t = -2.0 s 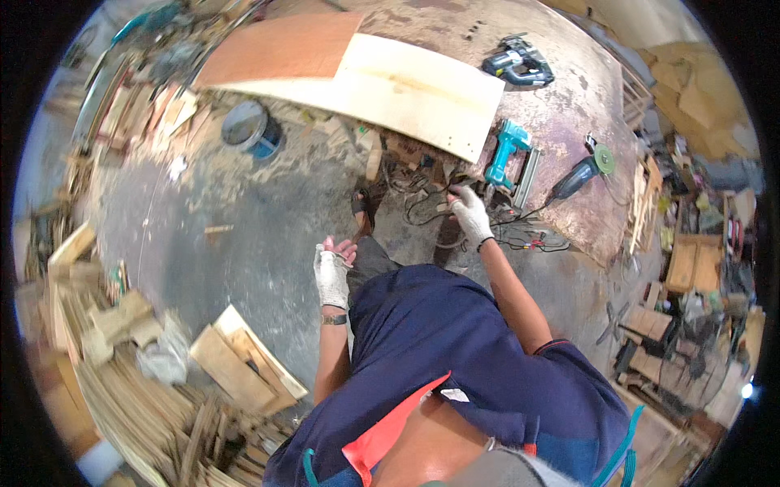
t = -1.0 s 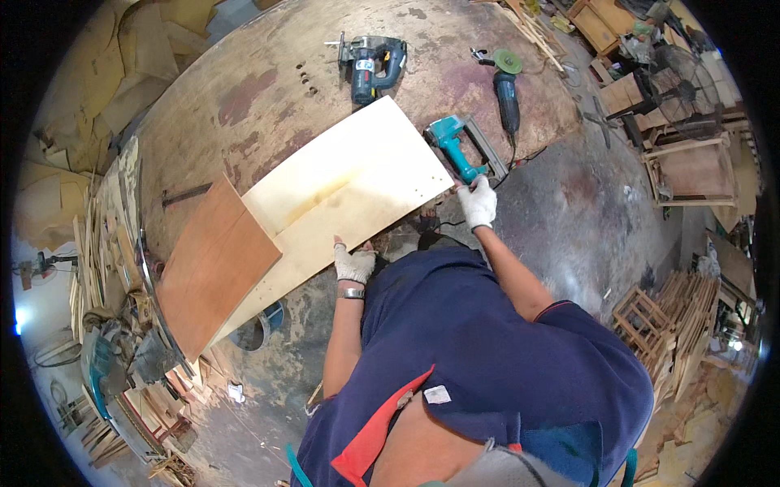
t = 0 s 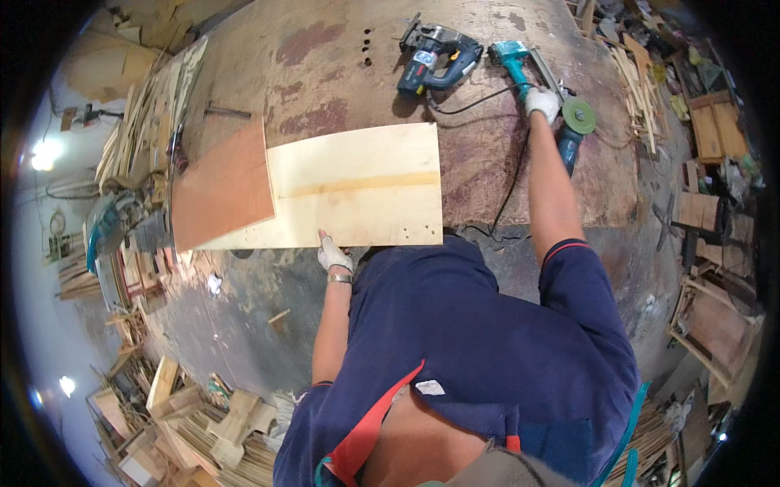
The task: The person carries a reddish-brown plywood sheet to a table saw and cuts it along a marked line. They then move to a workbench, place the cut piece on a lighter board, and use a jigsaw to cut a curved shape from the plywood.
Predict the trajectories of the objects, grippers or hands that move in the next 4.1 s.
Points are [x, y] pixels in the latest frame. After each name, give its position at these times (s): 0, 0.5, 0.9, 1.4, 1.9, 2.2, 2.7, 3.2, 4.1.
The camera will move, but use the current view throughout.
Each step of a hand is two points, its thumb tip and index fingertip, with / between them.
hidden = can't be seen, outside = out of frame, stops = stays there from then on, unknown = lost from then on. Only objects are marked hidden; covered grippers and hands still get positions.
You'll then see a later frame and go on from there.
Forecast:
reddish-brown plywood sheet: [222, 187] [222, 187] [222, 187] [220, 206] [221, 200] [267, 200] [339, 203] [354, 187] [345, 196]
long pale wooden board: [307, 195] [319, 202] [311, 201] [211, 211] stops
left hand: [317, 227]/[331, 232] [338, 238]/[352, 245] [289, 240]/[299, 243] [271, 216]/[280, 217] [266, 216]/[276, 214] [325, 235]/[339, 241] [351, 251]/[350, 253] [280, 257]/[253, 232] [266, 247]/[251, 225]
right hand: [532, 86]/[534, 87] [523, 89]/[528, 85] [479, 174]/[488, 142] [470, 177]/[493, 154] [293, 194]/[305, 198] [370, 208]/[373, 212] [474, 225]/[486, 223] [521, 216]/[527, 217] [457, 244]/[467, 237]

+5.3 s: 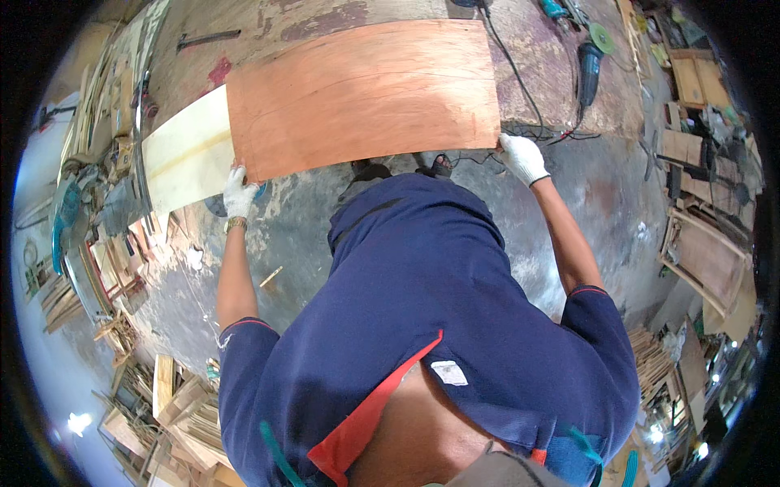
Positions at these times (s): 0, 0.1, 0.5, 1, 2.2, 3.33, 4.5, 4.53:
left hand: [259, 181]/[242, 160] [260, 182]/[244, 160] [262, 182]/[249, 158] [258, 184]/[245, 161] [239, 186]/[226, 162] [243, 187]/[230, 164] [391, 160]/[403, 138] [392, 159]/[405, 138]
right hand: [500, 148]/[502, 145] [498, 148]/[499, 143] [505, 146]/[506, 143] [500, 149]/[498, 145] [480, 103]/[478, 108] [477, 104]/[479, 106] [497, 123]/[496, 136] [499, 124]/[497, 136]

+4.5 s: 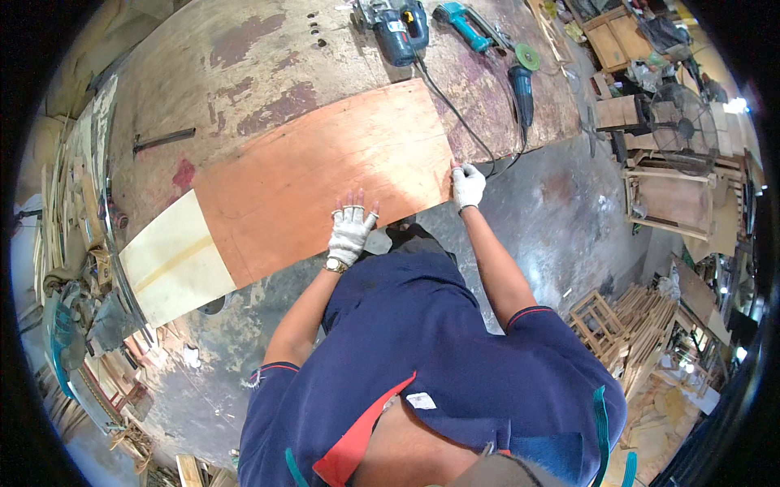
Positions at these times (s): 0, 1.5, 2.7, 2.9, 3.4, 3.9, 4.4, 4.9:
reddish-brown plywood sheet: [325, 175] [326, 171] [315, 179] [305, 173] [303, 165] [305, 171] [319, 170] [321, 170]
teal nail gun: [469, 26] [481, 118] [414, 165] [344, 180] [281, 214] [295, 198] [465, 79] [471, 77]
left hand: [366, 222]/[374, 200] [298, 246]/[298, 240] [308, 231]/[313, 234] [311, 227]/[319, 233] [313, 223]/[319, 227] [312, 223]/[319, 224] [309, 227]/[317, 237] [300, 247]/[290, 268]
right hand: [452, 162]/[454, 173] [481, 124]/[473, 113] [414, 176]/[414, 158] [349, 189]/[344, 166] [290, 219]/[282, 194] [302, 204]/[294, 179] [457, 85]/[457, 69] [456, 84]/[465, 54]

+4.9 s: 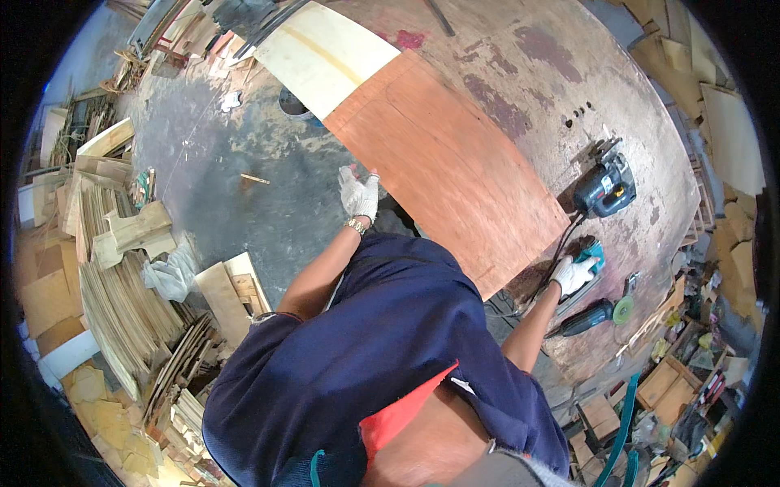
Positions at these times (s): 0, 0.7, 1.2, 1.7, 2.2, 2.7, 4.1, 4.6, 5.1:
claw hammer: [439, 17] [431, 3] [420, 11] [471, 241] [468, 277] [484, 262] [376, 142] [455, 192] [500, 279]
left hand: [376, 171]/[353, 167] [460, 46]/[445, 33] [430, 34]/[428, 35] [417, 249]/[433, 241] [382, 144]/[391, 155] [382, 142]/[390, 152] [391, 160]/[390, 168] [386, 158]/[389, 160] [371, 148]/[372, 152]
right hand: [571, 259]/[601, 258] [474, 279]/[495, 276] [466, 249]/[478, 243] [482, 234]/[493, 233] [456, 287]/[461, 286] [462, 276]/[482, 273] [398, 183]/[404, 156] [446, 236]/[465, 216] [478, 300]/[498, 297]

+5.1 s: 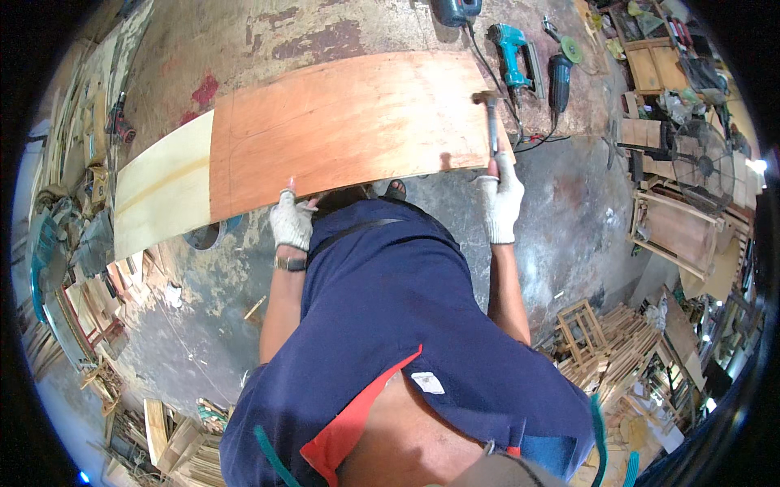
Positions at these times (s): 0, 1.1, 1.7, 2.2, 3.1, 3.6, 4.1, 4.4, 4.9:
reddish-brown plywood sheet: [361, 119] hidden hidden hidden hidden hidden [366, 123] [362, 123] [377, 157]
long pale wooden board: [162, 183] [279, 42] [285, 35] [247, 46] [238, 49] [257, 47] [161, 189] [169, 192] [175, 207]
claw hammer: [492, 128] [472, 31] [445, 48] [409, 62] [289, 49] [359, 105] [547, 140] [556, 56] [516, 22]
left hand: [286, 181]/[290, 183] outside outside outside outside outside [265, 171]/[282, 160] [279, 184]/[292, 174] [296, 212]/[307, 200]
right hand: [492, 162]/[499, 143] [464, 51]/[463, 54] [436, 62]/[442, 64] [401, 85]/[406, 81] [312, 70]/[315, 53] [369, 120]/[377, 117] [542, 152]/[544, 154] [551, 83]/[560, 81] [505, 163]/[503, 184]

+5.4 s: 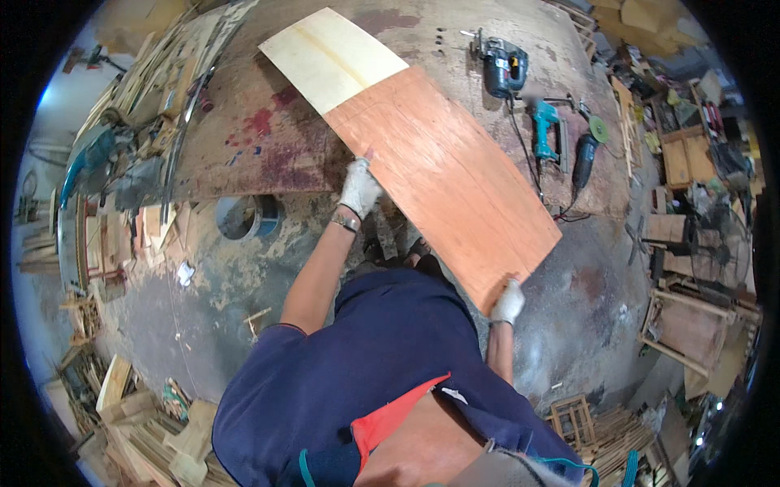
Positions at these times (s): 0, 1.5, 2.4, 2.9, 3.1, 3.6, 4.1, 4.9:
reddish-brown plywood sheet: [448, 177] [372, 142] [379, 162] [379, 162] [379, 162] [390, 195] [393, 206] [394, 207]
long pale wooden board: [331, 57] [329, 38] [332, 56] hidden hidden hidden hidden hidden
dark blue corded jigsaw: [502, 66] [505, 71] [480, 78] [456, 270] [452, 314] [439, 301] [434, 294] [431, 290]
left hand: [368, 150]/[373, 149] [380, 168]/[352, 157] [388, 162]/[361, 149] [398, 157]/[369, 142] [348, 181]/[324, 186] [357, 222]/[357, 235] [357, 209]/[345, 221] [356, 209]/[347, 221]
right hand: [518, 272]/[503, 279] [525, 70]/[530, 77] [512, 50]/[494, 61] [497, 279]/[493, 280] [464, 332]/[470, 328] [447, 331]/[453, 321] [443, 332]/[451, 315] [438, 326]/[444, 312]

